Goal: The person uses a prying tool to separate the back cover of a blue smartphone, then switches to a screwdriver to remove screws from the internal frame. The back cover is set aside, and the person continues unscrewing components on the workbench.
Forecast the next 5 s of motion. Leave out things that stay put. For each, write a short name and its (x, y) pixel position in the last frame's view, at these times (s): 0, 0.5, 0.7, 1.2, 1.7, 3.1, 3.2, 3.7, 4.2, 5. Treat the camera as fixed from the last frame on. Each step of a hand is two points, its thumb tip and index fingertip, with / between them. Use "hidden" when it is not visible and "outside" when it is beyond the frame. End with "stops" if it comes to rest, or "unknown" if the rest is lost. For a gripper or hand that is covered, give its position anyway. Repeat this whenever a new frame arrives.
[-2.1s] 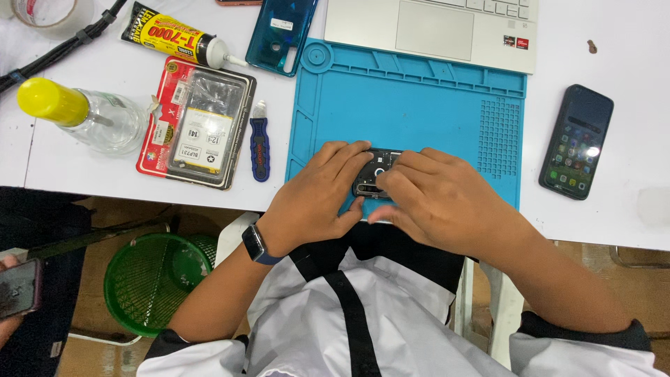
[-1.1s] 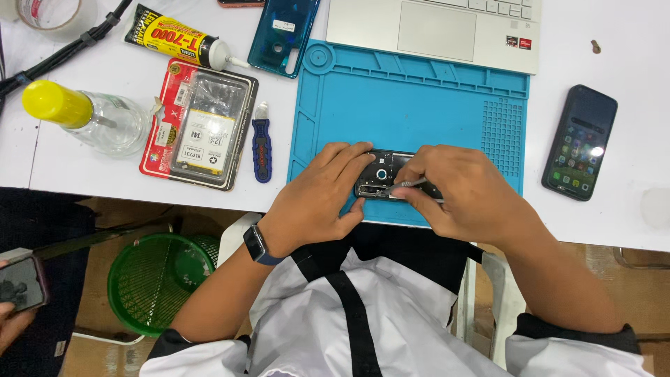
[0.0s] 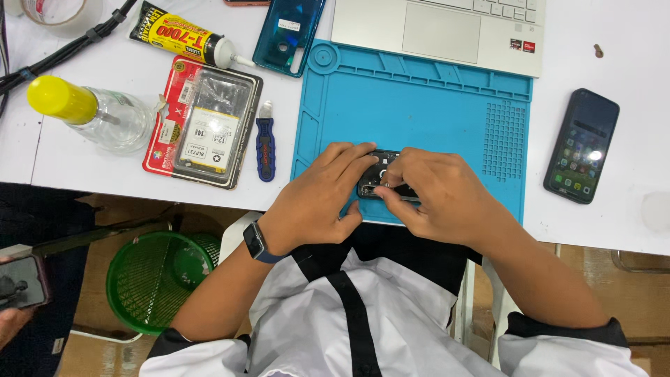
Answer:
silver screwdriver with red cap: (392, 183) hidden hidden hidden (397, 178) (408, 164) (410, 165) (410, 171) stops
left hand: (351, 204)/(375, 161) (363, 208)/(376, 155) (363, 207)/(376, 154) (359, 207)/(377, 156) (357, 206)/(376, 156) (353, 206)/(377, 161) (354, 206)/(377, 160) (353, 203)/(379, 159) (354, 205)/(378, 161) (356, 198)/(367, 184)
right hand: (385, 185)/(393, 186) (374, 192)/(366, 195) (382, 192)/(379, 195) (379, 185)/(396, 187) (384, 185)/(391, 174) (396, 158)/(416, 154) (396, 161)/(417, 156) (392, 165)/(414, 163) (400, 160)/(420, 160) (406, 168)/(425, 163)

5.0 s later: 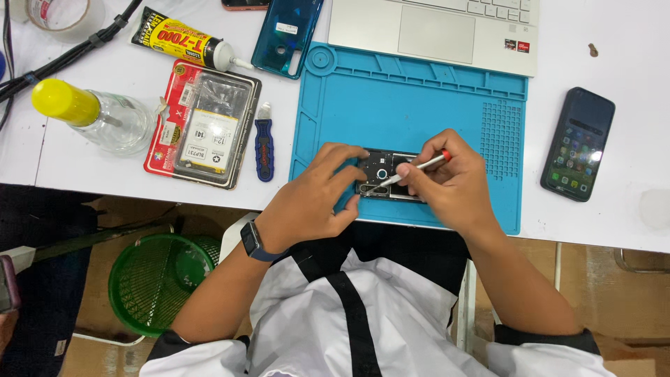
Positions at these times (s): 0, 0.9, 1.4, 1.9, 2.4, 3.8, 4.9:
silver screwdriver with red cap: (409, 172) (442, 172) (441, 171) (441, 172) (440, 172) (440, 173) (458, 161)
left hand: (353, 197)/(363, 183) (347, 192)/(355, 189) (354, 183)/(354, 179) (357, 184)/(354, 178) (361, 186)/(353, 181) (362, 180)/(360, 179) (349, 58)/(359, 59)
right hand: (402, 167)/(421, 162) (442, 159)/(461, 162) (441, 160)/(460, 162) (440, 161)/(459, 162) (439, 163)/(458, 164) (438, 163)/(458, 163) (453, 148)/(480, 155)

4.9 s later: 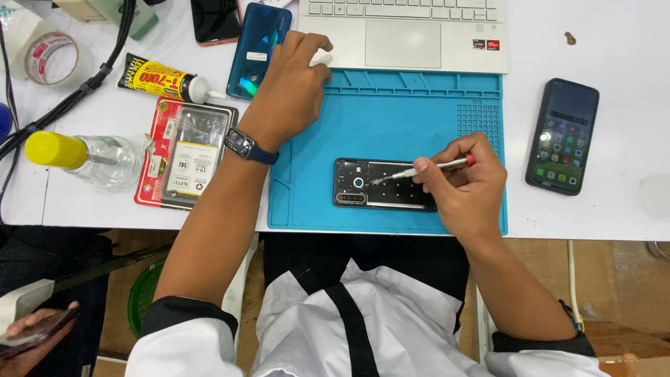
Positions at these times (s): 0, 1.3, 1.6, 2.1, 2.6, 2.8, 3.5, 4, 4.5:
silver screwdriver with red cap: (424, 170) (378, 57) (396, 52) (404, 50) (401, 119) (399, 149) (398, 156) (425, 139) (467, 150)
left hand: (315, 80)/(325, 80) (331, 69)/(330, 77) (321, 75)/(328, 78) (319, 71)/(327, 70) (340, 66)/(337, 50) (357, 177)/(350, 134) (359, 208)/(360, 166) (362, 208)/(363, 167) (355, 216)/(356, 175)
right hand: (418, 158)/(445, 163) (381, 48)/(392, 51) (397, 42)/(410, 43) (401, 45)/(421, 38) (393, 125)/(404, 98) (395, 154)/(399, 124) (398, 158)/(402, 126) (426, 131)/(442, 101) (465, 146)/(490, 115)

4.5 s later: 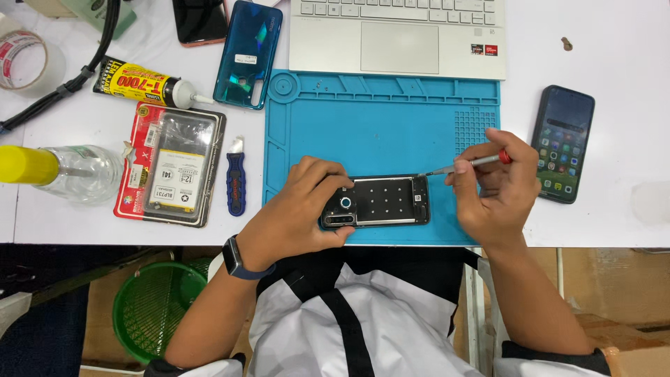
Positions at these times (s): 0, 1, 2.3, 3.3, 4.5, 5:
silver screwdriver with red cap: (466, 164) (443, 169) (440, 168) (455, 172) (467, 174) (462, 176)
left hand: (349, 229)/(351, 187) (349, 230)/(348, 186) (403, 187)/(409, 171) (409, 185)/(413, 174) (422, 171)/(422, 170) (423, 176)/(423, 177)
right hand: (464, 160)/(491, 129) (425, 162)/(440, 164) (447, 165)/(445, 154) (438, 180)/(452, 164) (454, 170)/(476, 171) (450, 172)/(467, 173)

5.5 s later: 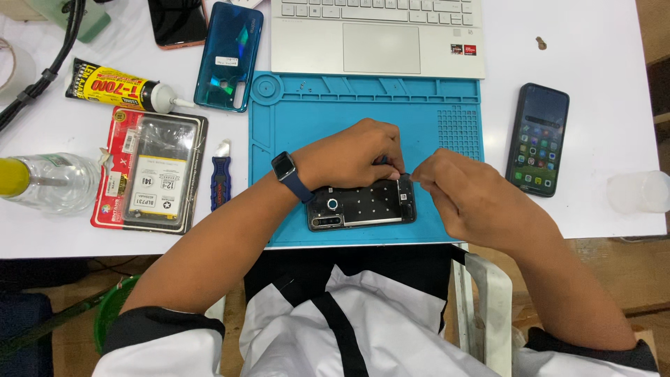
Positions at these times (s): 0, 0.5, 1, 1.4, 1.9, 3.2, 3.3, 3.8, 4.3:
right hand: (421, 183)/(419, 181) (459, 163)/(436, 154) (436, 164)/(462, 160) (443, 148)/(460, 144) (440, 145)/(457, 150) (441, 144)/(456, 145) (441, 144)/(458, 145) (444, 139)/(462, 149) (440, 141)/(459, 152)

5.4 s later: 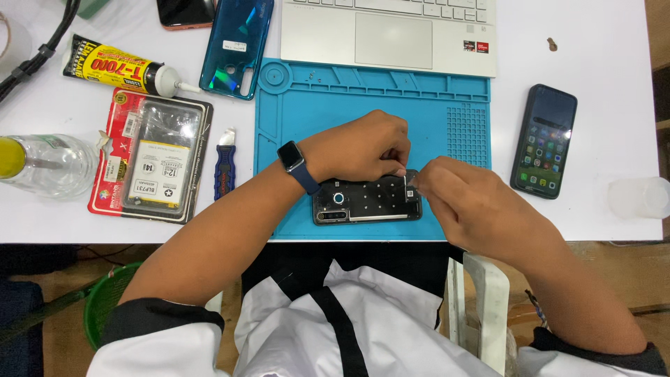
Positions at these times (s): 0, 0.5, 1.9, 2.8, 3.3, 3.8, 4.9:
silver screwdriver with red cap: hidden (446, 179) (449, 170) (465, 173) (456, 178) (447, 183) (481, 178)
right hand: (428, 188)/(424, 192) (432, 177)/(449, 166) (445, 163)/(464, 157) (455, 168)/(486, 168) (428, 179)/(452, 193) (462, 170)/(450, 165) (464, 180)/(501, 170)

